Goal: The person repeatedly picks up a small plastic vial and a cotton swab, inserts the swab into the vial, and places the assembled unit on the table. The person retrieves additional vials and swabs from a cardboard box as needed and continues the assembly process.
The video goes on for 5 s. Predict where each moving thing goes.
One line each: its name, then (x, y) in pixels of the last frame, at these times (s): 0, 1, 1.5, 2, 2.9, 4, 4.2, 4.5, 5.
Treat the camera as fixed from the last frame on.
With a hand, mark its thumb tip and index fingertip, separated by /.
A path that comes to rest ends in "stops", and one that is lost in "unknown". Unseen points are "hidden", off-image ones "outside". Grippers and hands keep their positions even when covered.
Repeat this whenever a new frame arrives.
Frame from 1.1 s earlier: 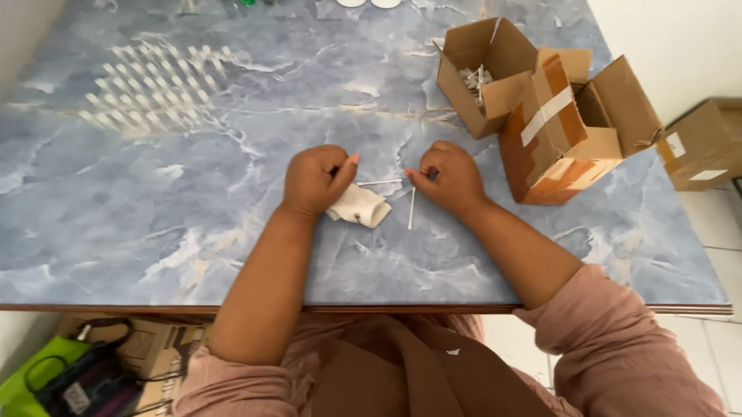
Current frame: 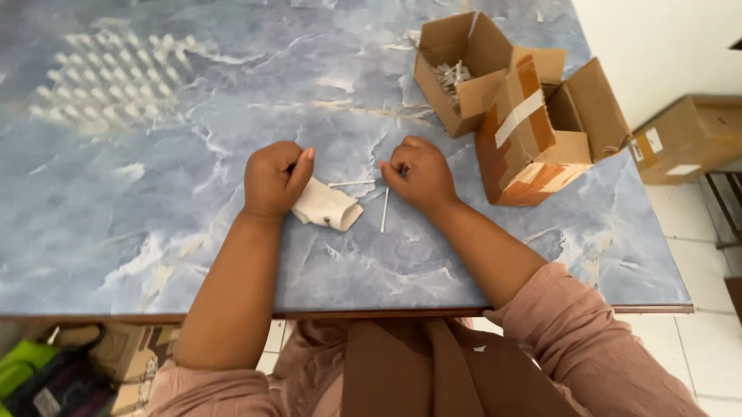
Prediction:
cardboard box with orange tape: (543, 137) (543, 137) (543, 137) (543, 137) (533, 151) (528, 150) (526, 149) (532, 150) (526, 138)
left hand: (310, 149)/(295, 175) (317, 141)/(309, 165) (347, 155)/(348, 146) (571, 75)/(555, 83) (503, 126)/(496, 140) (506, 120)/(502, 140) (508, 115)/(506, 142) (511, 106)/(516, 127) (500, 10)/(516, 1)
right hand: (380, 162)/(402, 176) (391, 162)/(407, 176) (388, 164)/(395, 157) (595, 88)/(574, 77) (539, 139)/(537, 149) (543, 138)/(538, 145) (548, 134)/(540, 142) (550, 118)/(536, 103) (511, 24)/(522, 35)

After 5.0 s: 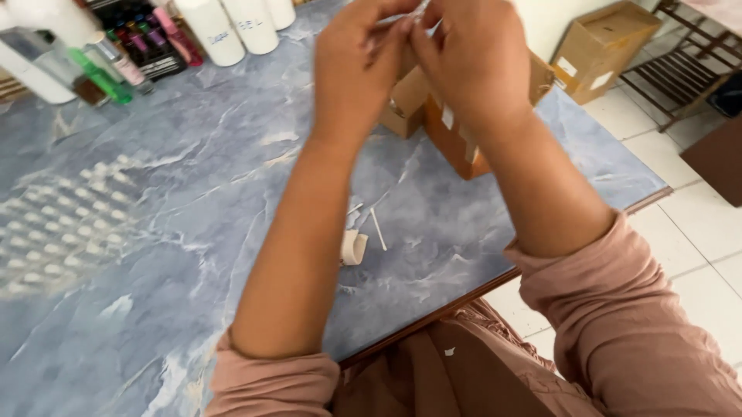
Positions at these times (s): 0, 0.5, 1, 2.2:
small clear plastic vial: (416, 16) (295, 143) (305, 153) (296, 159)
left hand: (407, 19)/(417, 6) (287, 145)/(290, 136) (310, 174)/(299, 149) (295, 168)/(291, 148)
right hand: (418, 25)/(431, 30) (300, 148)/(282, 119) (305, 163)/(300, 144) (305, 157)/(296, 155)

